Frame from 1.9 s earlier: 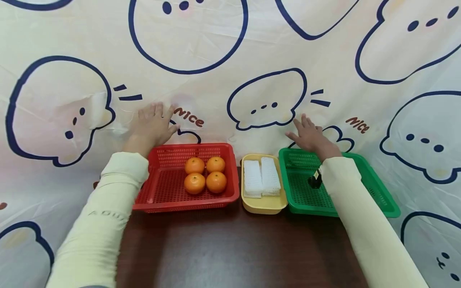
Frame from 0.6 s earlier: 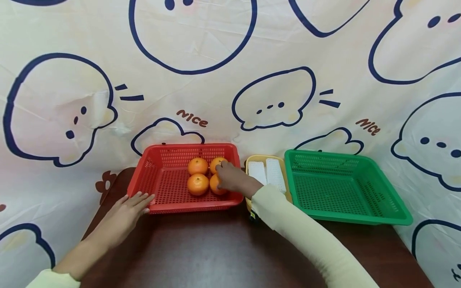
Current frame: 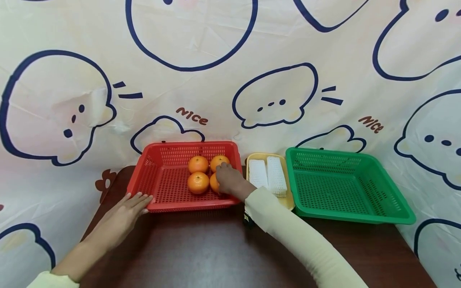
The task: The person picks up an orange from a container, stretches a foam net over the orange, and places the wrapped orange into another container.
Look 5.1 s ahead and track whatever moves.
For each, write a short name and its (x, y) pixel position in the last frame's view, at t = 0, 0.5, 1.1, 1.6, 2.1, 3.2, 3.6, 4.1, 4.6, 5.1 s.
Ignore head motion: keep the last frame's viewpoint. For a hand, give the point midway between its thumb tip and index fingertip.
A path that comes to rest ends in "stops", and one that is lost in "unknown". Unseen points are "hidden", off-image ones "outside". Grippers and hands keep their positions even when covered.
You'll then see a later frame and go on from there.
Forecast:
orange: (218, 183) (218, 182) (219, 167) (229, 166) (239, 174) (248, 202) (250, 215) (252, 228) (251, 232) (251, 233)
left hand: (146, 205) (146, 206) (161, 189) (202, 169) (232, 170) (243, 199) (244, 213) (247, 224) (246, 229) (245, 230)
right hand: (213, 182) (214, 180) (213, 167) (222, 165) (231, 175) (244, 202) (246, 214) (248, 228) (247, 231) (246, 233)

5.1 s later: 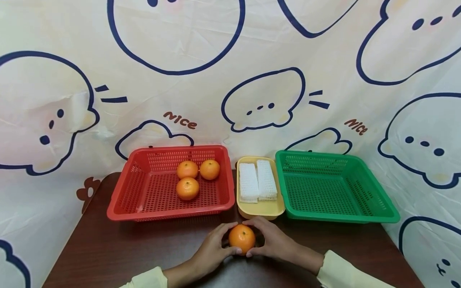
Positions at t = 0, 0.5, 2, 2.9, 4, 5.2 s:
white foam net sleeve: (267, 178) (267, 178) (267, 178) (260, 181) (266, 171) (244, 186)
left hand: (236, 236) (236, 237) (235, 238) (235, 238) (236, 238) (230, 182)
right hand: (238, 239) (237, 239) (259, 175) (257, 172) (263, 162) (239, 179)

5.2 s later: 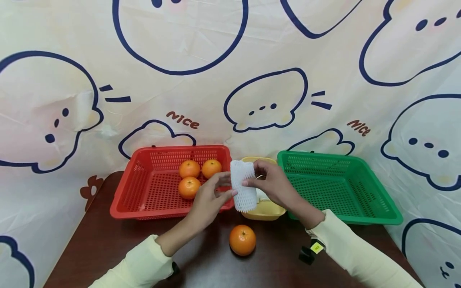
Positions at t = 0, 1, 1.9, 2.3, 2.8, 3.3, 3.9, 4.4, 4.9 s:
white foam net sleeve: (243, 186) (237, 192) (236, 197) (240, 204) (243, 206) (245, 204) (243, 204) stops
left hand: (231, 182) (228, 185) (229, 189) (234, 195) (236, 198) (236, 194) (230, 202) (232, 201) (235, 208)
right hand: (240, 179) (236, 186) (239, 195) (237, 209) (236, 208) (237, 208) (238, 203) (240, 201) (241, 193)

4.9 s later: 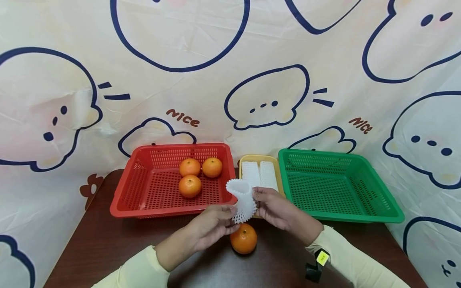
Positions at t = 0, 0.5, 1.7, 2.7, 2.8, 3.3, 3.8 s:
white foam net sleeve: (243, 201) (246, 200) (244, 235) (243, 239) (243, 240) (243, 236) (244, 234)
left hand: (236, 207) (218, 192) (223, 221) (225, 224) (225, 225) (224, 222) (224, 221)
right hand: (243, 192) (246, 202) (247, 223) (251, 224) stops

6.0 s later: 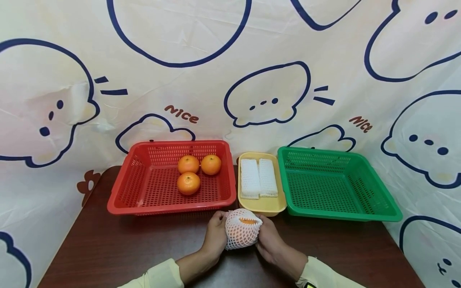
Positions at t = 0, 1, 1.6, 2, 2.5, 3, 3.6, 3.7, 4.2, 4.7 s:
orange: (241, 227) (239, 225) (239, 223) (245, 217) (247, 212) (248, 212) (263, 199) (275, 186) (300, 159) (299, 167)
white foam net sleeve: (242, 229) (238, 226) (239, 225) (245, 219) (247, 214) (248, 214) (263, 200) (275, 187) (297, 159) (297, 167)
left hand: (226, 215) (223, 213) (224, 213) (226, 213) (237, 205) (238, 208) (247, 207) (254, 210) (298, 213) (296, 207)
right hand: (245, 217) (240, 222) (234, 221) (243, 213) (244, 207) (244, 208) (261, 197) (271, 186) (297, 160) (296, 166)

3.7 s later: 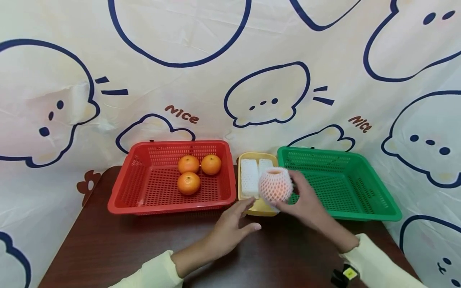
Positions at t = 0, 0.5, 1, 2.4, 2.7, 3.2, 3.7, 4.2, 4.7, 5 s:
orange: (275, 186) (300, 159) (299, 167) (297, 171) (297, 171) (299, 172) stops
white foam net sleeve: (275, 186) (297, 159) (297, 167) (296, 171) (296, 171) (299, 172) stops
left hand: (255, 210) (298, 213) (296, 207) (293, 207) (294, 207) (282, 208) (195, 202) (134, 200) (126, 205) (125, 204)
right hand: (271, 186) (297, 160) (296, 166) (293, 171) (293, 171) (286, 164) (254, 168) (200, 173) (184, 183) (182, 184)

